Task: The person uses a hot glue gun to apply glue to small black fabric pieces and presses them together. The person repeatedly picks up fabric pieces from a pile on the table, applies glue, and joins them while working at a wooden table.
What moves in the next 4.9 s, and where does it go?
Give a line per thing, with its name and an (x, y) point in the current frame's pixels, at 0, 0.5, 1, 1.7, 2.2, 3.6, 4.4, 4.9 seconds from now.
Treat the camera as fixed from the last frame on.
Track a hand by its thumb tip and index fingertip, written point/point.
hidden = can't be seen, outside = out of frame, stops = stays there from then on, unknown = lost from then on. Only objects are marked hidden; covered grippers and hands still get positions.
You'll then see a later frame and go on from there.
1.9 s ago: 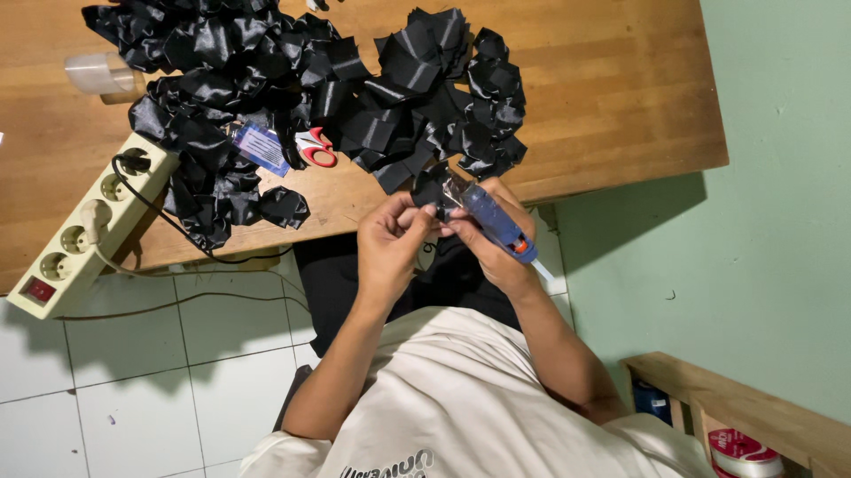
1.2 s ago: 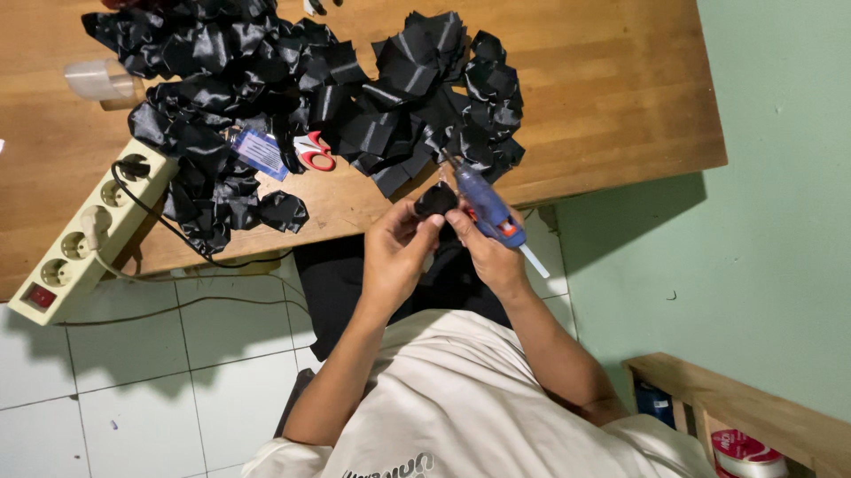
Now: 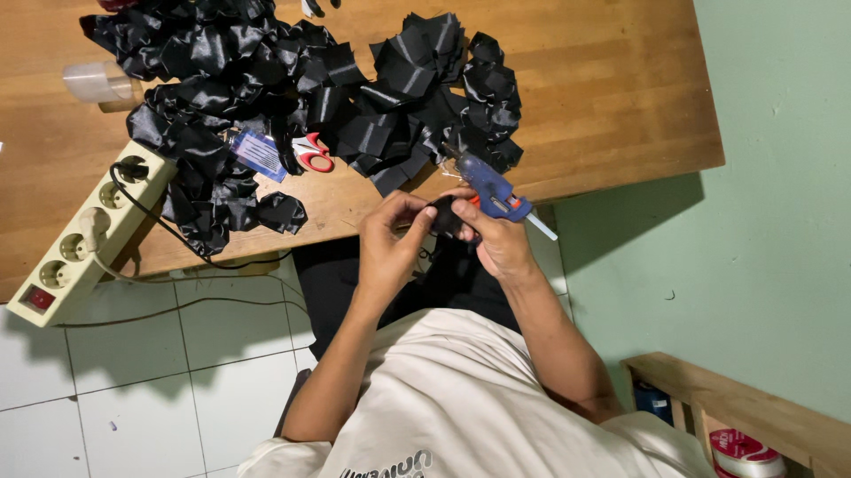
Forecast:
blue hot glue gun: (488, 185) (489, 180) (482, 189) (507, 179) (549, 125) (499, 169) (484, 217) (480, 202)
black satin fabric piece: (444, 215) (440, 209) (443, 221) (456, 212) (483, 170) hidden hidden hidden
black satin fabric piece: hidden hidden hidden hidden hidden (452, 217) (404, 194) (409, 205)
left hand: (432, 209)/(433, 211) (417, 207)/(437, 203) (434, 211)/(432, 202) (427, 205)/(438, 207) (387, 178)/(397, 187) (423, 221)/(433, 224) (391, 195)/(393, 179) (400, 201)/(402, 195)
right hand: (452, 203)/(450, 191) (479, 191)/(456, 185) (447, 212)/(446, 202) (465, 195)/(467, 188) (518, 133)/(517, 121) (463, 194)/(463, 184) (479, 229)/(483, 225) (467, 209)/(470, 206)

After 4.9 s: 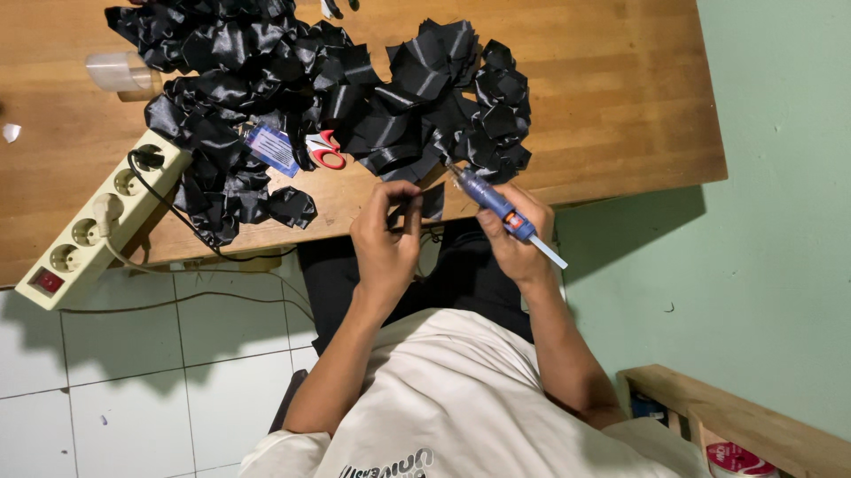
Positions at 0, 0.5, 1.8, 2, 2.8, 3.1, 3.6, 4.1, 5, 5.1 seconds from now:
blue hot glue gun: (492, 202) (493, 199) (497, 198) (497, 197) (485, 222) (493, 207) (495, 195) (495, 219) (490, 193) (497, 192)
black satin fabric piece: (423, 202) (440, 212) (451, 226) (453, 228) (430, 217) (433, 217) (458, 241) (451, 241) (456, 234) (456, 234)
left hand: (414, 198)/(417, 191) (440, 210)/(435, 195) (451, 213)/(452, 214) (449, 216)/(451, 211) (415, 193)/(425, 184) (415, 196)/(423, 187) (448, 217)/(454, 210) (444, 206)/(456, 215) (445, 211)/(448, 211) (444, 211)/(445, 212)
right hand: (480, 208)/(482, 206) (459, 212)/(466, 199) (459, 210)/(463, 204) (464, 207)/(465, 204) (474, 230)/(490, 233) (479, 210)/(488, 221) (459, 203)/(462, 199) (459, 214)/(459, 216) (460, 209)/(464, 202) (465, 204)/(468, 200)

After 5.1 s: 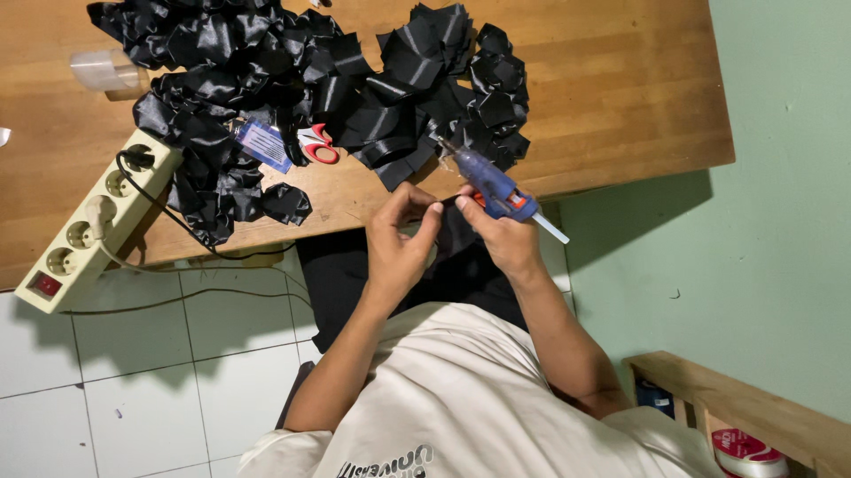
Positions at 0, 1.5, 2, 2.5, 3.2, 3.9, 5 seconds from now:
blue hot glue gun: (492, 183) (474, 223) (501, 207) (495, 194) (492, 179) (486, 210) (493, 211)
black satin fabric piece: (451, 228) (399, 176) (425, 182) (435, 196) (437, 192) (409, 169) (433, 185)
left hand: (437, 205)/(438, 206) (396, 188)/(395, 198) (424, 198)/(427, 193) (439, 206)/(441, 203) (444, 213)/(441, 198) (400, 187)/(403, 174) (431, 203)/(435, 195)
right hand: (460, 197)/(463, 192) (458, 233)/(469, 233) (454, 211)/(457, 195) (453, 197)/(462, 193) (459, 189)/(460, 187) (473, 214)/(482, 215) (445, 212)/(453, 204)

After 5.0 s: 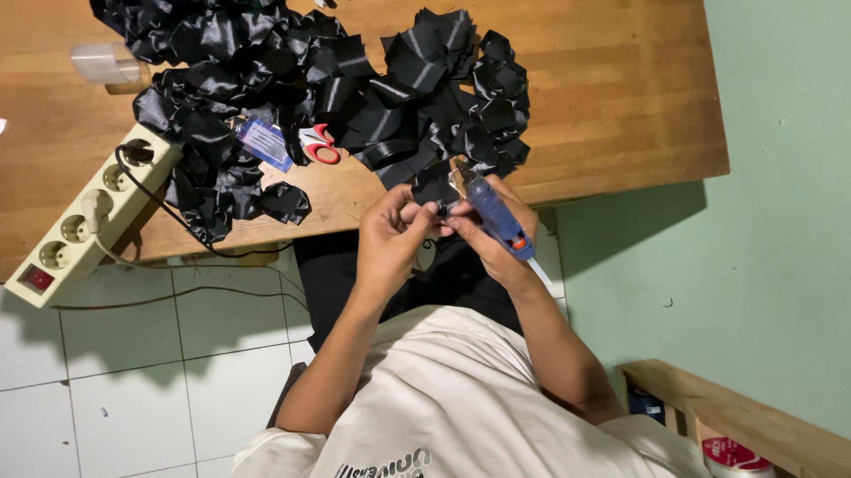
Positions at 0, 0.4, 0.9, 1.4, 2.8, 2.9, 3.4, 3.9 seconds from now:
blue hot glue gun: (496, 215) (492, 206) (488, 194) (524, 174) (545, 169) (543, 169) (529, 170) (505, 176)
black satin fabric piece: (436, 187) (441, 199) (434, 200) (462, 157) (484, 139) hidden hidden hidden
black satin fabric piece: hidden hidden hidden hidden (394, 133) (393, 134) (423, 163) (450, 218)
left hand: (433, 206)/(437, 198) (442, 213)/(450, 206) (434, 212)/(432, 218) (430, 203)/(423, 178) (368, 122)/(378, 118) (371, 125)/(375, 118) (395, 168)/(411, 175) (419, 222)/(433, 210)
right hand: (448, 215)/(456, 207) (448, 203)/(461, 202) (449, 205)/(458, 203) (489, 180)/(488, 182) (503, 174)/(505, 179) (499, 177)/(501, 180) (500, 178)/(488, 175) (470, 197)/(472, 189)

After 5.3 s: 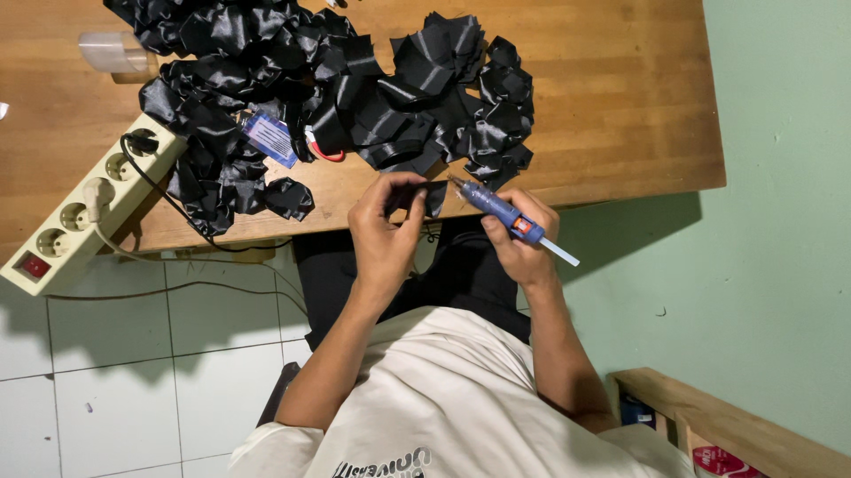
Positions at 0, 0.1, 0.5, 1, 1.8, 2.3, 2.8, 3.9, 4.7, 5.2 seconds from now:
blue hot glue gun: (499, 210) (498, 204) (506, 196) (507, 214) (512, 220) (506, 195) (511, 212) (513, 193) (500, 219) (499, 198)
black satin fabric piece: (423, 199) (429, 201) (445, 210) (449, 225) (453, 228) (456, 229) (435, 215) (451, 226) (447, 238) (454, 234)
left hand: (419, 191)/(424, 180) (429, 194)/(428, 184) (445, 205)/(442, 196) (441, 194)/(447, 221) (464, 217)/(460, 218) (447, 207)/(457, 211) (423, 193)/(436, 185) (442, 201)/(450, 195) (445, 197)/(456, 209) (458, 205)/(465, 205)
right hand: (482, 215)/(491, 213) (480, 215)/(483, 202) (464, 211)/(471, 201) (469, 213)/(469, 203) (472, 216)/(467, 213) (471, 202)/(471, 202) (505, 215)/(486, 204) (474, 201)/(474, 192) (464, 209)/(460, 208) (456, 207)/(459, 197)

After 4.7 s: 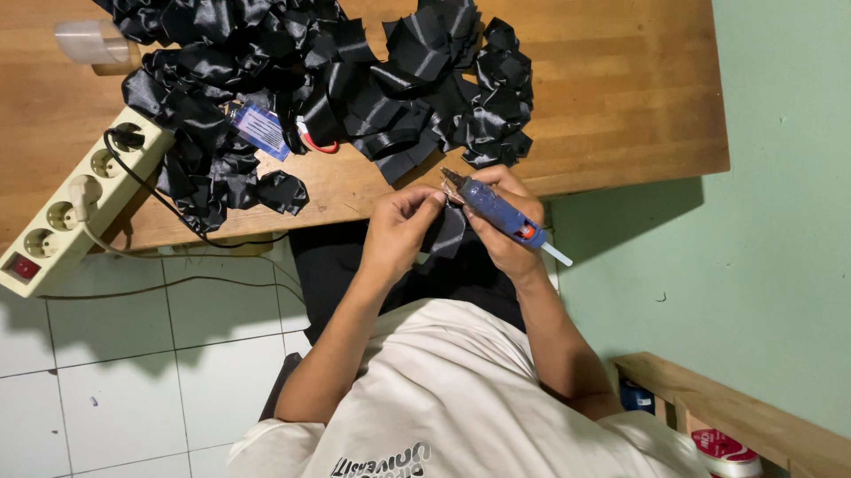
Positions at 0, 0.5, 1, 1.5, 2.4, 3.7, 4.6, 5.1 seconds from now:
blue hot glue gun: (500, 212) (498, 189) (485, 184) (491, 185) (487, 178) (499, 167) (498, 161) (504, 196)
black satin fabric piece: (445, 232) (452, 228) (448, 230) (452, 229) (442, 213) (447, 212) (443, 199) (407, 171)
left hand: (442, 191)/(454, 202) (456, 199)/(463, 199) (447, 203)/(448, 202) (446, 206)/(443, 208) (444, 186)/(439, 175) (429, 195)/(433, 185) (439, 200)/(438, 197) (401, 177)/(397, 168)
right hand: (463, 203)/(458, 202) (454, 200)/(457, 189) (451, 206)/(458, 195) (458, 205)/(464, 196) (450, 201)/(455, 169) (458, 191)/(468, 176) (458, 185)/(465, 175) (495, 204)/(471, 193)

